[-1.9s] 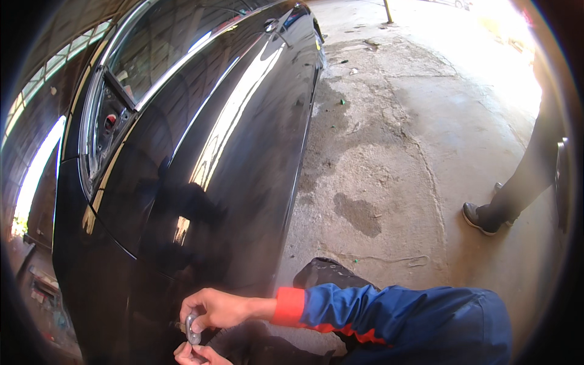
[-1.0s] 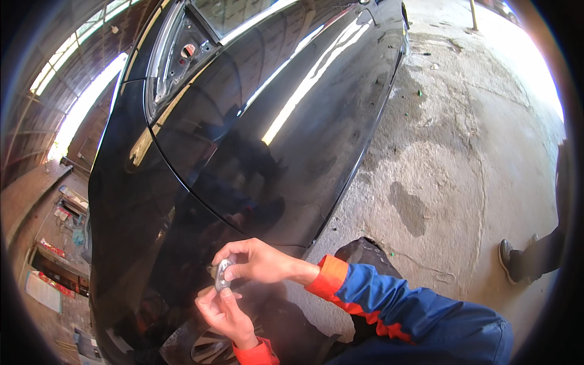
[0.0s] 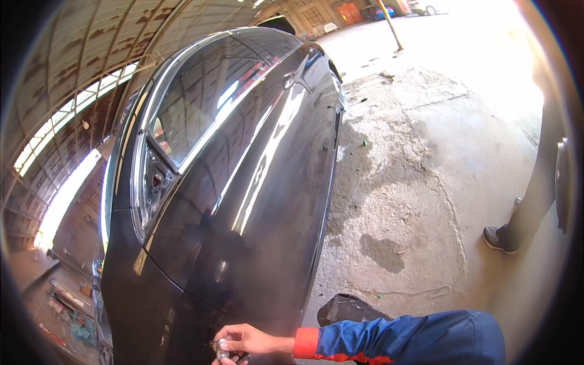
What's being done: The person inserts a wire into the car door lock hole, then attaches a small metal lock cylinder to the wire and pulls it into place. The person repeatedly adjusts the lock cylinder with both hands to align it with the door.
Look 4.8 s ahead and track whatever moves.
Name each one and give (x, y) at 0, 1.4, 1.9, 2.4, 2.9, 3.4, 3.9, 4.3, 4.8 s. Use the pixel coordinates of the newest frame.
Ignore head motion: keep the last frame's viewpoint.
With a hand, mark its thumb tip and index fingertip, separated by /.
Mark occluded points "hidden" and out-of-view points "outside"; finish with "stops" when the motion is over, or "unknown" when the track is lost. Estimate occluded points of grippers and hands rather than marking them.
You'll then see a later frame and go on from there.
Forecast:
oval side marker lamp with beige socket: (222, 349) (224, 352) (229, 350) (234, 347) (234, 346) (231, 343) (236, 345) (239, 344) (242, 342)
left hand: (224, 359)/(221, 358) (226, 357)/(219, 352) (233, 357)/(224, 351) (237, 353)/(230, 348) (237, 351)/(227, 346) (235, 349)/(228, 347) (241, 352)/(232, 351) (244, 353)/(237, 351) (243, 353)/(239, 352)
right hand: (221, 343)/(215, 344) (228, 344)/(220, 346) (237, 343)/(227, 341) (243, 341)/(231, 339) (244, 340)/(238, 336) (239, 336)/(235, 333) (246, 339)/(241, 336) stops

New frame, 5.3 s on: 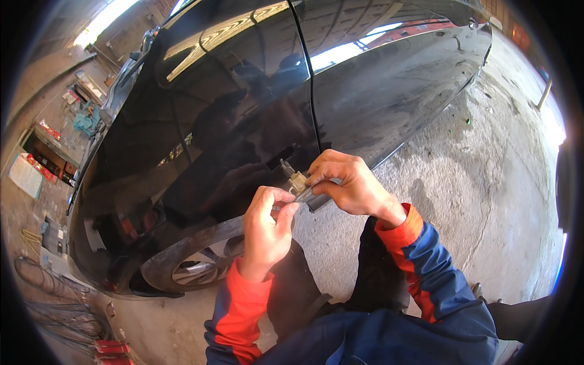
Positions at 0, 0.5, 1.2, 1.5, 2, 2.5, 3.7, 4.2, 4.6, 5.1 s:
oval side marker lamp with beige socket: (304, 189) (301, 188) (301, 187) (298, 188) (290, 190) (289, 188) (281, 176) (288, 167) (289, 173) (289, 187)
left hand: (294, 203)/(288, 199) (301, 202)/(297, 192) (298, 198)/(293, 193) (294, 197)/(288, 193) (301, 195)/(294, 181) (296, 196)/(289, 184) (293, 179)/(283, 172) (292, 177)/(282, 170) (304, 177)/(292, 167) (298, 192)/(290, 181)
right hand: (319, 189)/(311, 181) (319, 191)/(312, 184) (315, 192)/(312, 181) (312, 192)/(311, 180) (306, 188)/(305, 180) (304, 185)/(300, 185) (294, 160)/(293, 170) (297, 166)/(292, 166) (300, 167)/(297, 167) (307, 178)/(299, 175)

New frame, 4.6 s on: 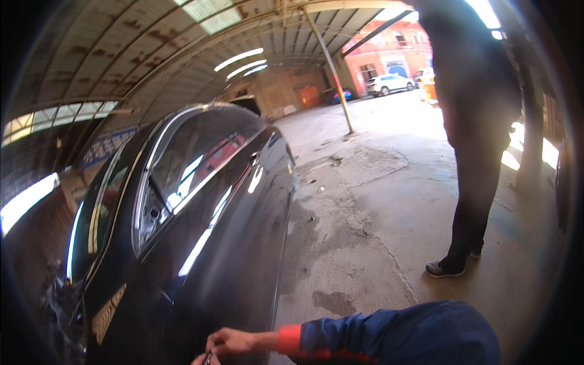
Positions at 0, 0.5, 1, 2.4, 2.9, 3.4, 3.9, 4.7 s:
oval side marker lamp with beige socket: (207, 359) (212, 364) outside outside outside outside outside outside
left hand: (214, 354)/(206, 354) (218, 363)/(209, 361) outside outside outside/(201, 364) outside outside outside/(205, 362)
right hand: (211, 352)/(210, 353) (218, 354)/(213, 355) (214, 359)/(216, 362) (213, 363)/(209, 364) outside/(211, 363) outside/(210, 364) outside outside/(214, 362)

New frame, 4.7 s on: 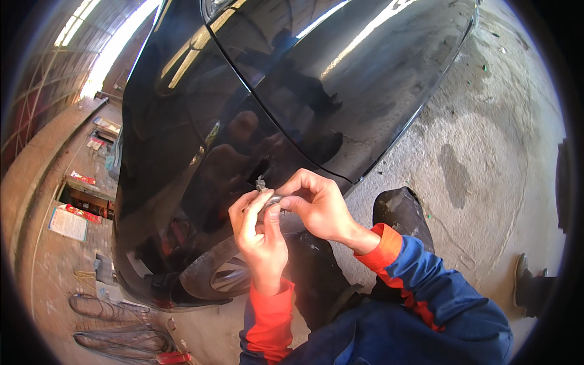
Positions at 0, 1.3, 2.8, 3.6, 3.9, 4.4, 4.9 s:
oval side marker lamp with beige socket: (270, 201) (285, 188) (305, 176) (298, 184) stops
left hand: (274, 204)/(267, 192) (288, 205)/(265, 189) (296, 192)/(294, 190) (293, 199)/(285, 199) (294, 202)/(287, 197) (288, 199)/(287, 197) (286, 200)/(283, 200)
right hand: (282, 200)/(280, 196) (300, 181)/(290, 171) (320, 170)/(311, 161) (314, 178)/(304, 170) (313, 178)/(303, 172) stops

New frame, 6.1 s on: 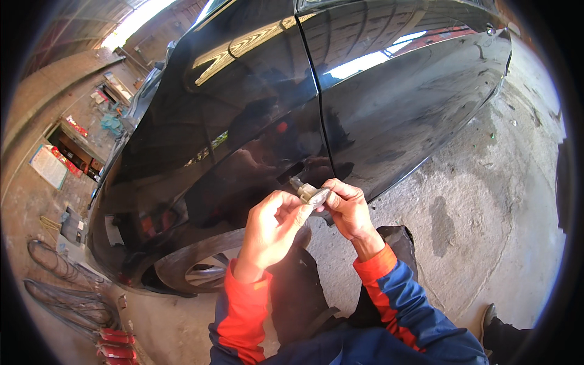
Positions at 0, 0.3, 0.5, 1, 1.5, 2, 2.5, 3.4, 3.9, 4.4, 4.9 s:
oval side marker lamp with beige socket: (315, 196) (316, 197) (316, 197) (316, 195) (314, 195) (310, 199) (312, 199) (313, 200) (308, 200) (303, 203) (303, 202)
left hand: (308, 208)/(302, 207) (308, 207)/(303, 208) (307, 206)/(304, 207) (306, 200)/(304, 202) (299, 206)/(296, 203) (299, 211)/(295, 197) (298, 211)/(298, 204) (295, 208)/(297, 205) (288, 210)/(289, 203) (294, 219)/(289, 213) (297, 216)/(293, 207)
right hand: (326, 192)/(319, 190) (327, 191)/(320, 187) (327, 193)/(320, 186) (328, 193)/(320, 185) (322, 194)/(318, 185) (320, 195)/(316, 186) (321, 195)/(318, 187) (321, 194)/(317, 185) (320, 195)/(315, 185) (315, 198)/(310, 189) (315, 198)/(311, 188)

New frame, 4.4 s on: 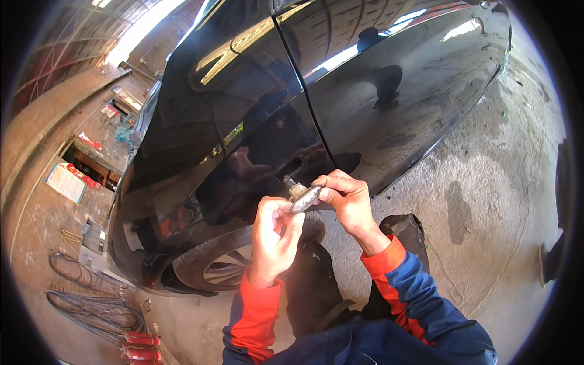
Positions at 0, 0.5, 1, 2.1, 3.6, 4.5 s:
oval side marker lamp with beige socket: (305, 197) (305, 196) (304, 197) (306, 193) (302, 191) (317, 189)
left hand: (297, 213)/(290, 208) (299, 210)/(294, 202) (296, 213)/(291, 205) (297, 208)/(293, 197) (289, 203)/(284, 194) (324, 200)/(304, 192)
right hand: (318, 192)/(311, 182) (318, 192)/(312, 182) (317, 193)/(311, 183) (318, 188)/(313, 178) (316, 189)/(311, 177) (326, 194)/(330, 187)

